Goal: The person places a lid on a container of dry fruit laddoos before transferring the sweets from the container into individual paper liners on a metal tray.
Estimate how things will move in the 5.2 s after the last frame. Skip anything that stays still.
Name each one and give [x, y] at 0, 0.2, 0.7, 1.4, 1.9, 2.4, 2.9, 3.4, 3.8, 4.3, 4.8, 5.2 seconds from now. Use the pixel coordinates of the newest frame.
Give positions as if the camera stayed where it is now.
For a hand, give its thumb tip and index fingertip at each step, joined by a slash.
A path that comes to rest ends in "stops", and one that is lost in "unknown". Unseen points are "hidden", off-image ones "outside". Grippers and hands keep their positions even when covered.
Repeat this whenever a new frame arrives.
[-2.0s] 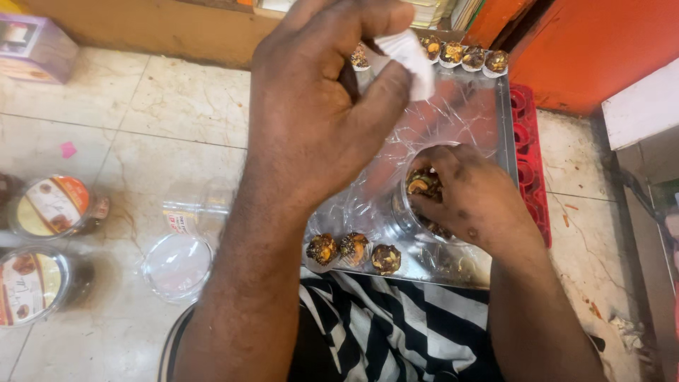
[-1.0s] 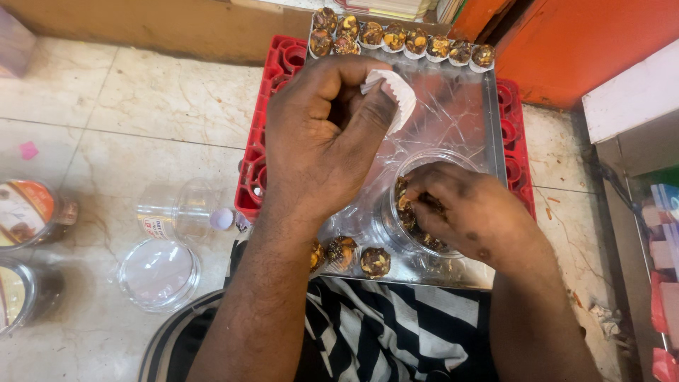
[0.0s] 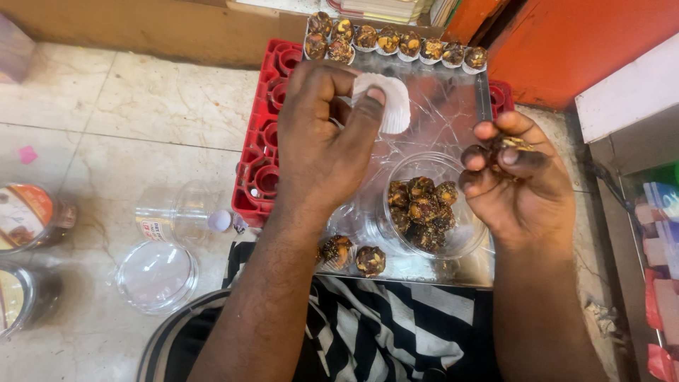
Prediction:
white paper liner: [386, 102] [413, 125] [422, 135] [427, 140] [423, 139] [424, 148] [428, 147] [420, 143] [410, 137] [422, 152] [438, 167] [442, 185]
dry fruit laddoo: [509, 153] [533, 167] [488, 141] [545, 177] [527, 162] [519, 150] [547, 164] [532, 128] [553, 161] [551, 178] [478, 156] [446, 167]
left hand: [377, 90]/[362, 94] [400, 117]/[386, 117] [411, 126]/[398, 126] [418, 133]/[403, 135] [416, 133]/[402, 138] [418, 142]/[400, 144] [420, 146]/[407, 137] [417, 142]/[411, 117] [407, 143]/[401, 118] [424, 145]/[423, 118] [413, 135]/[434, 132] [409, 136]/[440, 135]
right hand: [512, 154]/[508, 140] [580, 122]/[538, 156] [520, 117]/[499, 124] [591, 117]/[566, 166] [563, 116]/[545, 131] [552, 115]/[538, 131] [594, 113]/[561, 152] [551, 118]/[539, 114] [603, 114]/[576, 135] [589, 119]/[568, 169] [464, 176]/[481, 126] [437, 203]/[452, 150]

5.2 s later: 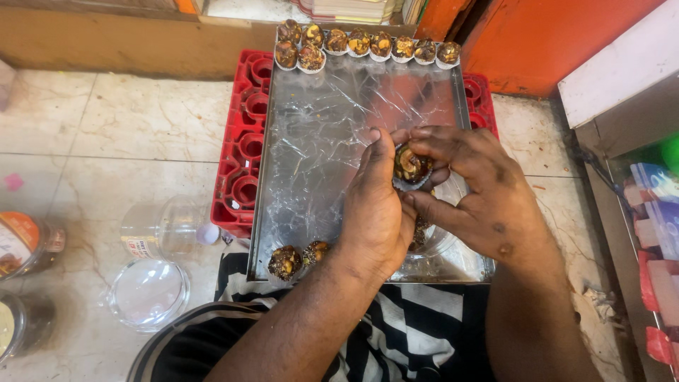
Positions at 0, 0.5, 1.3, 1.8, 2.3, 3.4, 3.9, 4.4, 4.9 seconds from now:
white paper liner: [408, 183] [407, 128] [333, 66] [334, 74] stops
dry fruit laddoo: [412, 164] [416, 114] [339, 56] [334, 62] stops
left hand: [373, 136]/[408, 133] [377, 115]/[342, 83] [281, 92]/[275, 93] [279, 96]/[277, 96] [174, 90]/[174, 97] [207, 171]/[207, 168] [295, 222]/[291, 215] [297, 222]/[288, 221] [289, 201]/[278, 201]
right hand: [408, 201]/[417, 147] [414, 139]/[415, 107] [345, 76]/[354, 56] [355, 72]/[356, 53] [494, 135]/[489, 153] [451, 142]/[449, 150] [450, 141]/[449, 149] [445, 143]/[445, 151] [452, 139]/[452, 142]

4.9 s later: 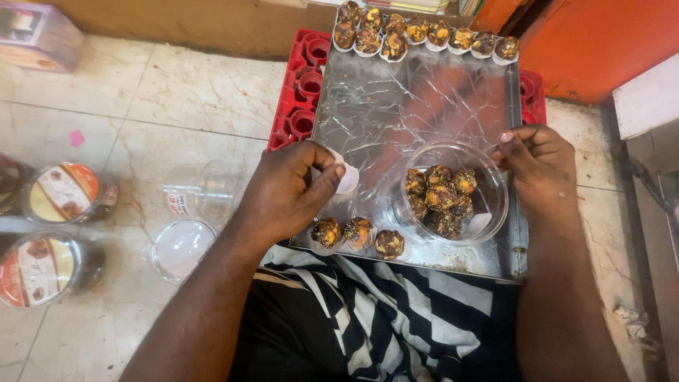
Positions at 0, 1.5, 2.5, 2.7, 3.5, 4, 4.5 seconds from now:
white paper liner: [344, 176] [393, 132] [408, 141] [413, 145] [414, 152] stops
dry fruit laddoo: hidden [430, 204] [544, 168] [551, 176] [678, 163] [573, 139] [569, 166]
left hand: [340, 177]/[328, 177] [394, 127]/[379, 121] [413, 134]/[408, 103] [418, 136]/[413, 105] [418, 143]/[416, 116] [415, 147]/[409, 121] [420, 147]/[414, 119]
right hand: [506, 134]/[505, 138] [438, 224]/[430, 193] [587, 127]/[557, 149] [591, 118]/[568, 174] outside [611, 112]/[562, 111] [615, 118]/[584, 157]

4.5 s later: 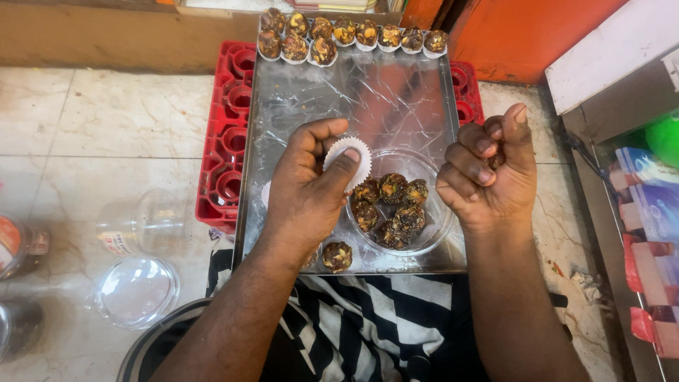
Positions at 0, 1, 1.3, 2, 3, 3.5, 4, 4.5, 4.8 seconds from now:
white paper liner: [349, 162] [351, 166] [353, 167] [345, 163] [409, 206] [406, 207] [354, 68] [343, 56] [347, 63]
dry fruit laddoo: [494, 157] [533, 165] [486, 129] [504, 161] [393, 199] [392, 197] [366, 61] [347, 44] [347, 51]
left hand: [352, 155]/[345, 126] [355, 156]/[352, 137] [356, 156]/[353, 136] [350, 157]/[349, 131] [359, 169]/[386, 159] [355, 164]/[383, 156] [271, 110]/[280, 95] [261, 103]/[257, 85] [263, 102]/[250, 90]
right hand: [528, 107]/[505, 148] [580, 107]/[545, 150] [510, 102]/[481, 115] [521, 117]/[510, 149] [392, 221]/[393, 172] [388, 225]/[389, 167] [365, 81]/[372, 54] [364, 69]/[366, 62] [373, 63]/[372, 55]

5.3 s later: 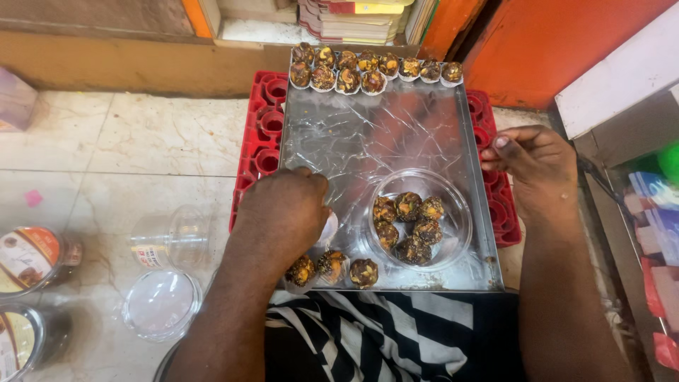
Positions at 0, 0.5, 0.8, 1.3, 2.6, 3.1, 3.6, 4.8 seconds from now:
white paper liner: hidden hidden hidden [330, 212] [345, 176] [365, 170] [371, 172] [384, 177]
dry fruit laddoo: hidden hidden hidden hidden [394, 225] [490, 168] [502, 177] [520, 183]
left hand: [326, 207]/[313, 190] [319, 218]/[321, 214] [346, 222]/[323, 214] [320, 216]/[320, 214] [349, 192]/[341, 186] [362, 197]/[364, 180] [371, 195]/[366, 183] [388, 203]/[385, 187]
right hand: [501, 138]/[500, 140] [442, 199]/[440, 179] [442, 224]/[429, 192] [413, 216]/[407, 190] [392, 250]/[382, 209] [521, 150]/[478, 154] [525, 135]/[514, 171] [555, 122]/[539, 171]

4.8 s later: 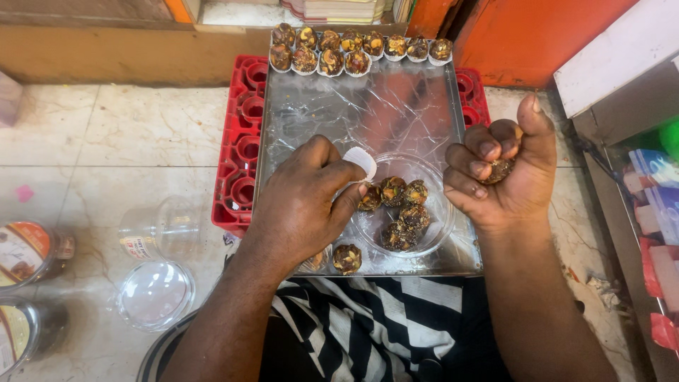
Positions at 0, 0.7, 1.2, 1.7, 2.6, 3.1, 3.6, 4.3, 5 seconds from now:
white paper liner: [360, 164] [359, 170] [358, 172] [358, 170] [370, 171] [347, 168] [361, 184] [396, 197] [401, 218]
dry fruit laddoo: [498, 168] [495, 161] [481, 117] [523, 136] [487, 124] [510, 143] [500, 129] [441, 177] [400, 200]
left hand: [364, 191]/[361, 175] [367, 193]/[363, 180] [366, 194]/[362, 180] [363, 192]/[359, 179] [381, 195]/[359, 181] [344, 169]/[324, 130] [362, 178]/[353, 154] [361, 180]/[394, 167] [357, 185]/[398, 173]
right hand: [532, 103]/[516, 154] [535, 101]/[517, 129] [504, 101]/[484, 101] [545, 95]/[531, 116] [527, 95]/[502, 105] [542, 97]/[522, 134] [525, 99]/[495, 108] [434, 195]/[440, 145] [400, 247]/[398, 178]

